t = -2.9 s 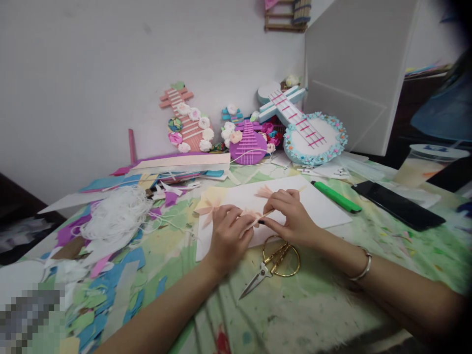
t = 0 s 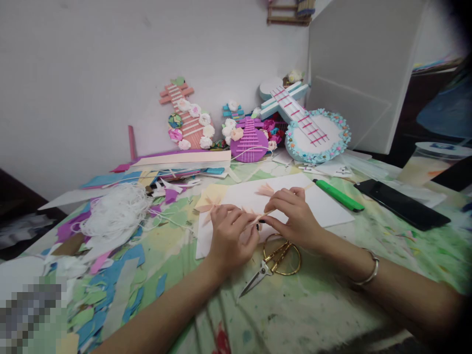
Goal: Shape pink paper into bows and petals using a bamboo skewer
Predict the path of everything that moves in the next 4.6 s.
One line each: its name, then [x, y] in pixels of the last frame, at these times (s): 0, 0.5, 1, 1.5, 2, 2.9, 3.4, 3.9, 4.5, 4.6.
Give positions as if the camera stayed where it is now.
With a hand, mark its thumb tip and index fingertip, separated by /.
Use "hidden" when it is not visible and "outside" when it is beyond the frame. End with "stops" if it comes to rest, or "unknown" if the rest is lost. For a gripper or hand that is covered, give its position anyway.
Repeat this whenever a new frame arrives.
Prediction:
pink paper flower: [251, 216] [253, 220] [254, 219] [254, 218] [254, 216] [253, 215] [252, 216] [251, 221] [252, 228] [252, 226]
left hand: [254, 226]/[257, 222] [254, 224]/[257, 221] [255, 226]/[257, 223] [253, 224]/[257, 223] [252, 224]/[257, 219] [250, 221]/[251, 223] [252, 222]/[251, 225] [250, 217]/[251, 223] [248, 215]/[240, 226] [245, 213]/[235, 222]

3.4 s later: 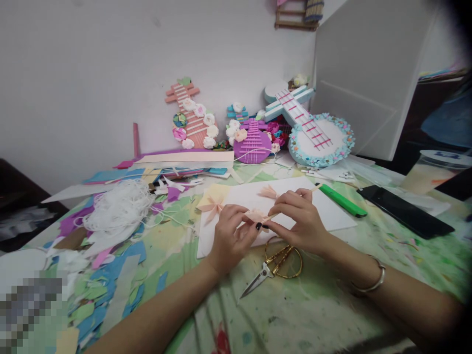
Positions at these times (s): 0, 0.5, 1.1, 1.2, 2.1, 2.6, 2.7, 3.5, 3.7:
pink paper flower: [255, 217] [254, 223] [255, 229] [255, 227] [256, 218] stops
left hand: [255, 224]/[254, 227] [253, 218]/[254, 224] [251, 216]/[243, 227] [248, 214]/[238, 223] [256, 227]/[261, 223] stops

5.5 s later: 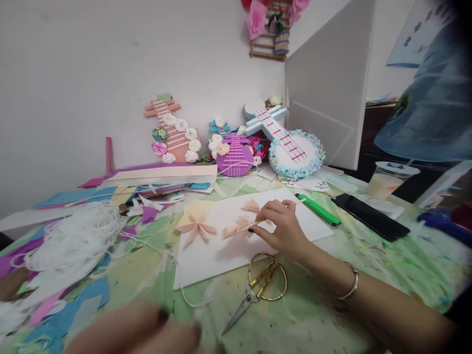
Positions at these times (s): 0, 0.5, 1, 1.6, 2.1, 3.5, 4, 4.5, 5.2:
pink paper flower: [239, 228] [235, 234] [231, 244] [227, 247] [236, 257] [242, 263] [240, 259] [241, 260] [244, 261]
bamboo skewer: [257, 222] [255, 228] [248, 238] [274, 222] [273, 261] [270, 251] [264, 253] [266, 247] [256, 243]
right hand: [253, 226]/[259, 225] [250, 232]/[256, 230] [245, 243]/[246, 240] [264, 212]/[265, 216] [245, 248]/[246, 245] [247, 247]/[252, 246] [247, 253]/[249, 252] [248, 253]/[251, 249] [248, 249]/[241, 232]

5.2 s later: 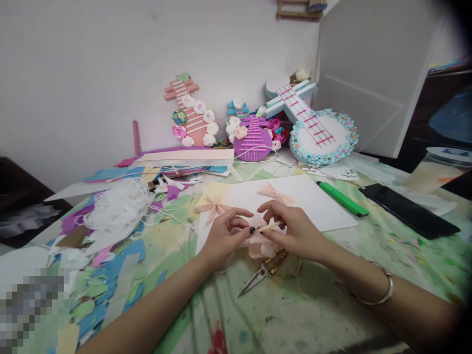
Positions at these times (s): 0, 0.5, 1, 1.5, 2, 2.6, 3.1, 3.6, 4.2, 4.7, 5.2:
pink paper flower: [260, 240] [253, 233] [258, 245] [254, 246] [255, 244] [256, 249] [255, 252] [254, 255] [265, 252] [262, 248] [263, 253]
bamboo skewer: [273, 225] [263, 214] [262, 217] [262, 219] [271, 215] [272, 220] [267, 225] [266, 229] [271, 220] [271, 220] [269, 223]
left hand: [256, 229]/[252, 218] [250, 224]/[249, 218] [256, 231]/[253, 218] [253, 223]/[253, 220] [254, 213]/[252, 223] [253, 224]/[254, 232] [253, 228]/[255, 235] [258, 233]/[257, 238] [261, 234]/[261, 232] [262, 235]/[260, 232] [263, 231]/[263, 233]
right hand: [264, 230]/[258, 214] [271, 214]/[261, 214] [273, 218]/[256, 216] [271, 219]/[252, 218] [272, 221]/[251, 219] [271, 223]/[262, 222] [270, 226]/[262, 228] [265, 227]/[270, 235] [266, 221]/[272, 227] [266, 221]/[273, 225] [266, 224]/[272, 229]

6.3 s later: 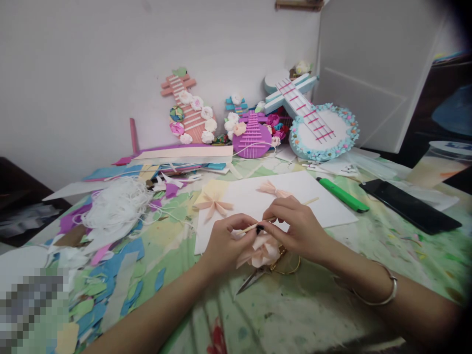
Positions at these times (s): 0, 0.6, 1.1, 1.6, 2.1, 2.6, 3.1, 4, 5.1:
pink paper flower: [260, 250] [258, 239] [257, 218] [256, 226] [253, 217] [250, 213] [254, 222] [250, 219] [250, 223]
bamboo skewer: [268, 220] [270, 218] [271, 218] [268, 221] [263, 215] [264, 213] [267, 217] [262, 219] [267, 231]
left hand: [254, 230]/[260, 231] [254, 231]/[259, 226] [252, 231]/[259, 225] [255, 236]/[261, 228] [249, 224]/[255, 220] [247, 220]/[251, 219] [249, 225]/[254, 225] [245, 225]/[249, 228] [246, 232]/[247, 231]
right hand: [264, 222]/[268, 226] [264, 221]/[270, 221] [263, 223]/[269, 222] [262, 223]/[267, 224] [260, 221]/[260, 218] [256, 218]/[260, 217] [258, 218]/[266, 221] [255, 221]/[261, 222] [257, 231]/[264, 233]

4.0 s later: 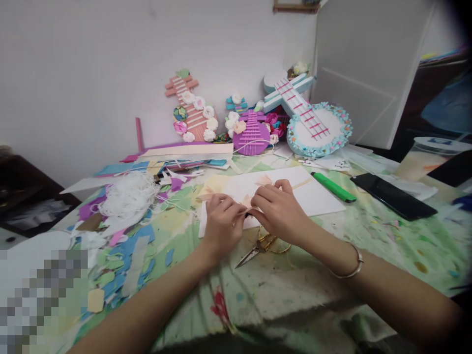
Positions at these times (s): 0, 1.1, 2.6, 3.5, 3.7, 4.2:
bamboo skewer: [258, 206] [262, 216] [260, 217] stops
right hand: [251, 207]/[257, 208] [254, 216]/[260, 218] [254, 220]/[252, 216] [253, 219]/[261, 224] stops

